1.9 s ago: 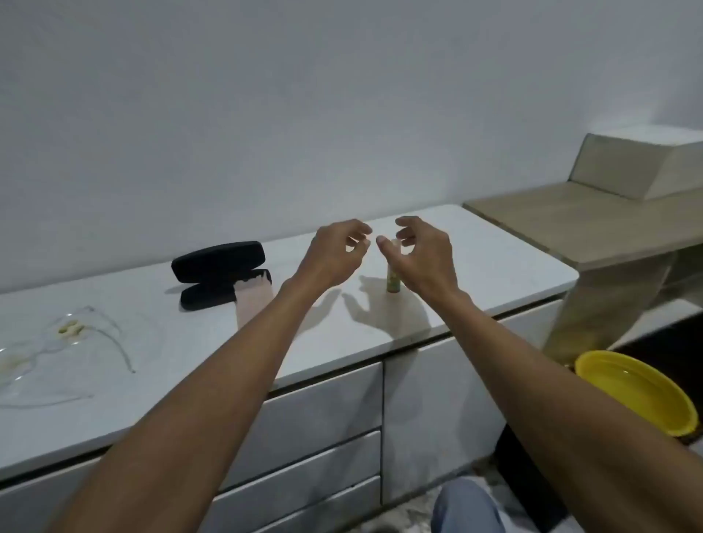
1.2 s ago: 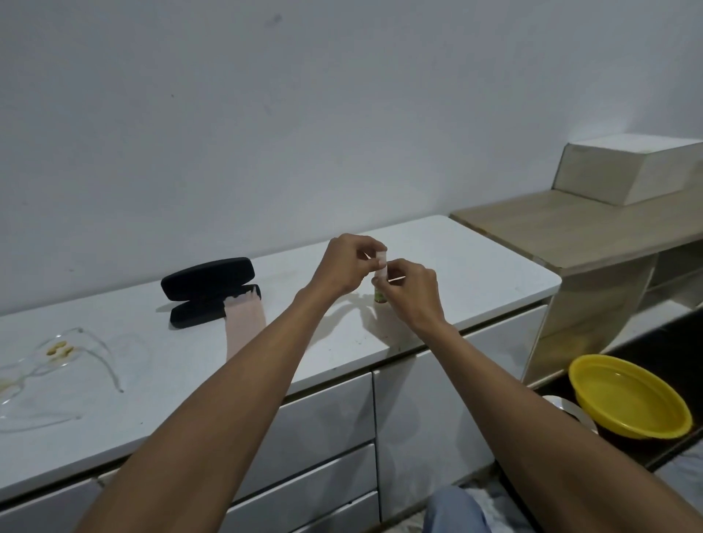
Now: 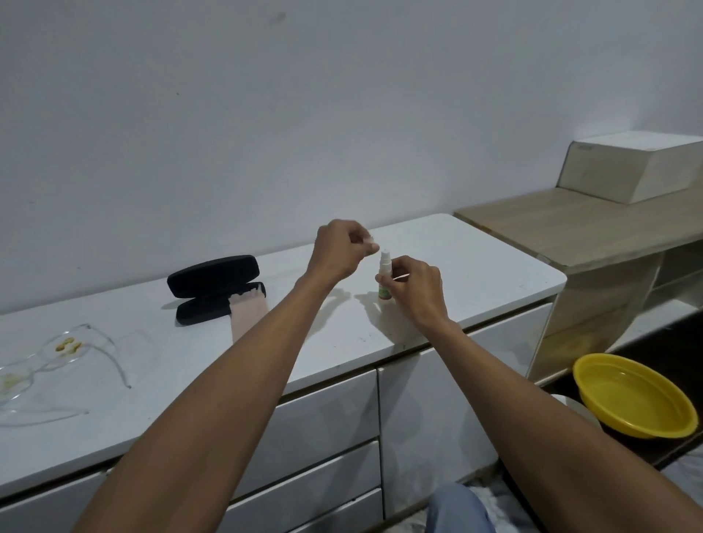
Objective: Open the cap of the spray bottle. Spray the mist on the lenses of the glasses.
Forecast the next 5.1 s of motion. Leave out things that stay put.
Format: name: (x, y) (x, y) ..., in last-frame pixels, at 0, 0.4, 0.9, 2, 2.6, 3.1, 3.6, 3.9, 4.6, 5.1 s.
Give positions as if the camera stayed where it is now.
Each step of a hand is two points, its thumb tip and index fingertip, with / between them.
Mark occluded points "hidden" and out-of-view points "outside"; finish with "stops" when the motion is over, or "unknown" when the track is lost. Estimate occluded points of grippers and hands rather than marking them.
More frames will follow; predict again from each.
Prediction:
small spray bottle with green label: (386, 276) (384, 277) (386, 275) (104, 320) (127, 315) (126, 328) (83, 315) (75, 323) (76, 325) (86, 325)
small clear bottle cap: (370, 242) (361, 292) stops
clear-framed glasses: (42, 362) (42, 362) (42, 362) (42, 362) (38, 359) (27, 321) (38, 311) (46, 310) stops
left hand: (374, 248)/(368, 245) (362, 300)/(360, 289) (361, 304)/(353, 279) outside outside outside outside outside outside outside
right hand: (379, 274)/(385, 274) (379, 274)/(387, 270) (382, 271)/(388, 267) (111, 324)/(84, 294) (131, 318)/(106, 286) (126, 333)/(106, 297) (81, 311)/(59, 277) (74, 320)/(49, 287) (73, 317)/(51, 289) (85, 313)/(71, 297)

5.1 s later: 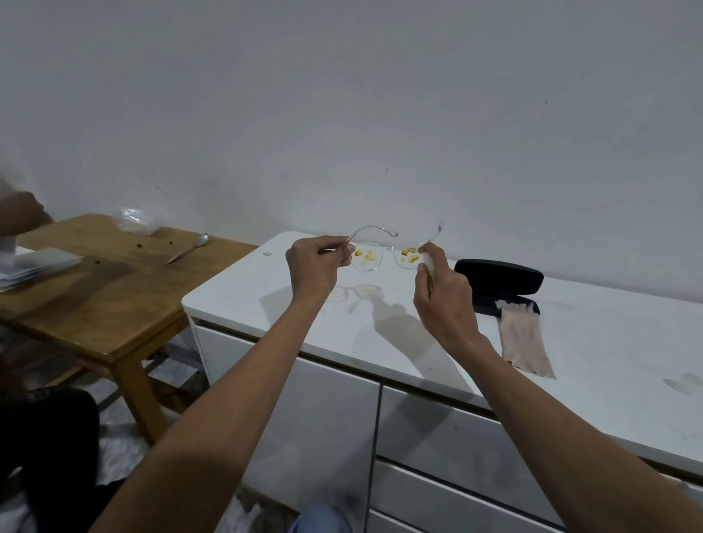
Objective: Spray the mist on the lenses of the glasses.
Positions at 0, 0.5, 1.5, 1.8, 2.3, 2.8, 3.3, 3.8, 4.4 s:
small spray bottle with green label: (428, 275) (385, 270) (437, 277) (429, 273) (431, 273) (435, 274) (409, 279) (402, 276) (523, 265)
clear-framed glasses: (388, 253) (393, 251) (383, 235) (393, 230) (405, 234) (404, 235) (418, 236) stops
left hand: (350, 249)/(344, 241) (353, 250)/(347, 243) (344, 237)/(337, 230) (351, 230)/(346, 224) (362, 231)/(358, 224) (363, 231)/(359, 224) (374, 234)/(369, 226) (380, 236)/(376, 228) (382, 235)/(375, 228)
right hand: (427, 266)/(421, 250) (382, 267)/(376, 238) (429, 270)/(435, 247) (427, 265)/(427, 248) (427, 255)/(421, 240) (428, 256)/(427, 242) (402, 263)/(400, 246) (394, 257)/(387, 244) (515, 261)/(521, 247)

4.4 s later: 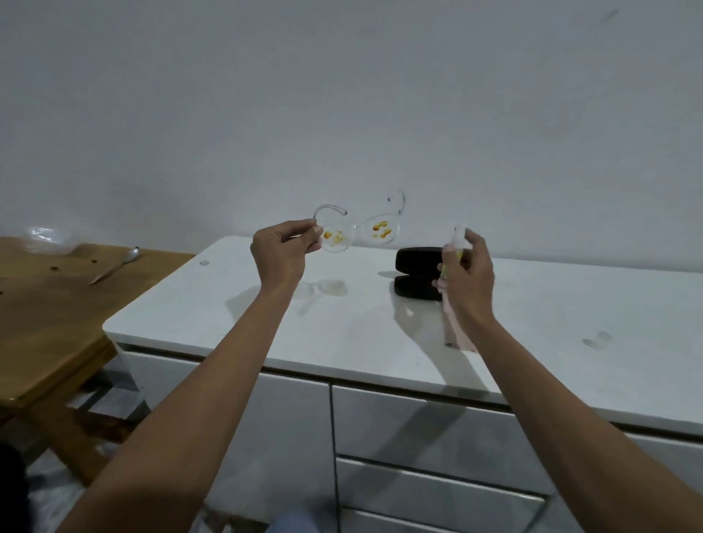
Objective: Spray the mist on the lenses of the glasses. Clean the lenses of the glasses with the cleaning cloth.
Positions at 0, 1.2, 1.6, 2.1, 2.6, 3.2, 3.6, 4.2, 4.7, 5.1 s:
small spray bottle with green label: (457, 251) (669, 339) stops
clear-framed glasses: (358, 230) (475, 251) (453, 252) (436, 250) (425, 251) (432, 249) (419, 240) (404, 237) (426, 225) (429, 219)
pink cleaning cloth: (455, 324) (455, 324) (455, 324) (459, 314) (470, 289) (453, 265) (434, 256) (418, 259) (438, 233) (433, 220)
left hand: (319, 233)/(312, 227) (431, 251)/(427, 244) (410, 253)/(405, 246) (394, 250)/(391, 244) (386, 250)/(382, 243) (389, 247)/(385, 240) (376, 239)/(372, 233) (360, 234)/(355, 229) (380, 225)/(377, 221) (387, 224)/(384, 222)
right hand: (450, 247)/(455, 233) (661, 309)/outside (481, 326)/(472, 318) (455, 331)/(452, 329) (482, 274)/(473, 282) (467, 248)/(457, 263) (445, 238)/(449, 232) (424, 241)/(420, 237) (453, 216)/(456, 208) (435, 209)/(439, 204)

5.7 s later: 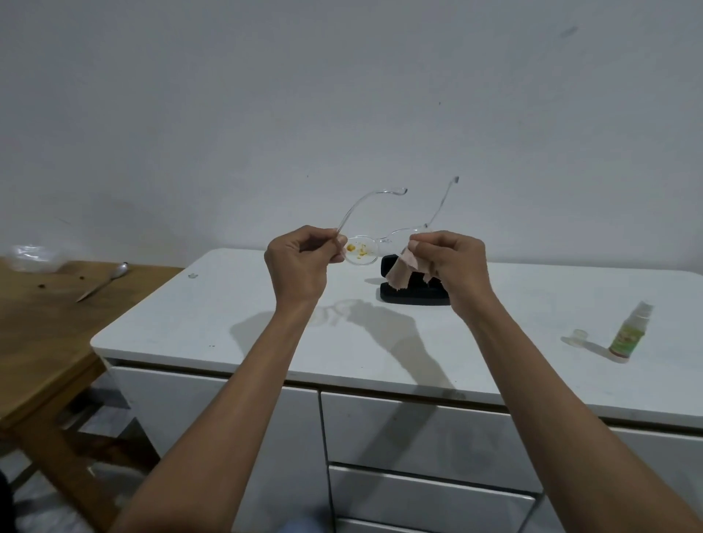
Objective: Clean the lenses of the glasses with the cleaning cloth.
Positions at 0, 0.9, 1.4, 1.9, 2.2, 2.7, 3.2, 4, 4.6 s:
pink cleaning cloth: (405, 267) (395, 263) (410, 256) (407, 264) (409, 267) (409, 271) (371, 266) (342, 270) (365, 251)
left hand: (340, 240)/(339, 235) (339, 236)/(340, 231) (348, 237)/(346, 234) (351, 243)/(347, 243) (353, 249)/(349, 247) (334, 250)/(333, 249) (354, 257)/(354, 254) (334, 241)/(331, 237) (359, 247)/(355, 246)
right hand: (413, 247)/(412, 246) (401, 246)/(399, 243) (430, 242)/(421, 243) (413, 242)/(408, 239) (413, 248)/(409, 250) (417, 255)/(410, 266) (379, 250)/(379, 247) (345, 258)/(341, 260) (365, 246)/(366, 240)

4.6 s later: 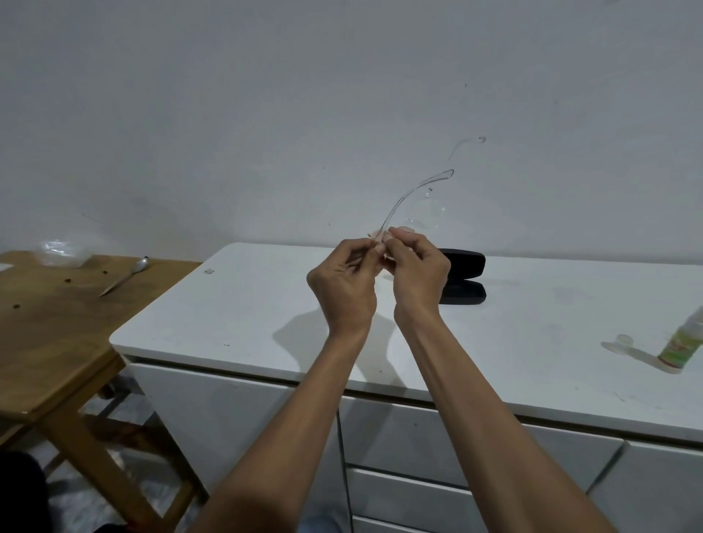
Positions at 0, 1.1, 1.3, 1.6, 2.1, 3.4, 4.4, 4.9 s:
clear-framed glasses: (400, 225) (408, 223) (403, 239) (403, 233) (406, 229) (406, 234) (291, 286) (294, 288)
pink cleaning cloth: (383, 248) (385, 254) (375, 269) (384, 262) (382, 258) (377, 267) (428, 274) (418, 276)
left hand: (378, 245)/(373, 244) (378, 245)/(375, 246) (367, 248)/(365, 248) (370, 248)/(366, 250) (379, 242)/(374, 244) (365, 241)/(363, 243) (261, 285)/(263, 280) (255, 300)/(260, 293)
right hand: (384, 243)/(385, 236) (388, 243)/(387, 239) (383, 258)/(379, 256) (394, 250)/(391, 251) (387, 245)/(387, 242) (383, 255)/(380, 252) (439, 265)/(433, 270) (430, 265)/(422, 266)

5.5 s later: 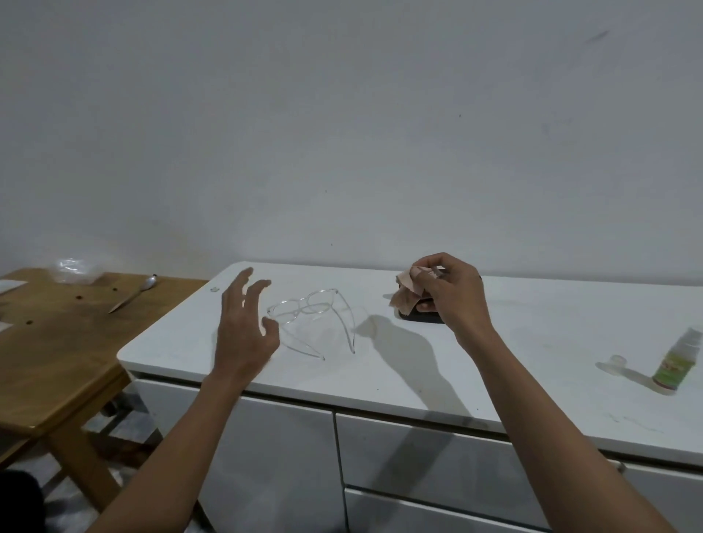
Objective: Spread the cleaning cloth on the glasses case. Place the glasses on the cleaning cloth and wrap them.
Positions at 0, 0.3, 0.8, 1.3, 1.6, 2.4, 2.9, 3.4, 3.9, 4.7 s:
pink cleaning cloth: (409, 291) (431, 279) (463, 309) (462, 313) (452, 317) (456, 302) (452, 372) (442, 368) (443, 368) (457, 356)
left hand: (268, 319)/(268, 284) (406, 280)/(401, 282) (447, 257)/(445, 272) (464, 255)/(454, 265) (444, 298)/(442, 297) (414, 275)/(409, 281) (411, 335)/(407, 335) (407, 330)/(408, 331) (420, 331)/(423, 330) (264, 333)/(282, 326)
right hand: (419, 274)/(416, 277) (441, 247)/(431, 259) (478, 270)/(479, 269) (465, 269)/(467, 275) (487, 261)/(487, 265) (514, 266)/(512, 265) (503, 323)/(495, 322) (494, 337)/(481, 330) (460, 333)/(454, 332) (366, 325)/(347, 311)

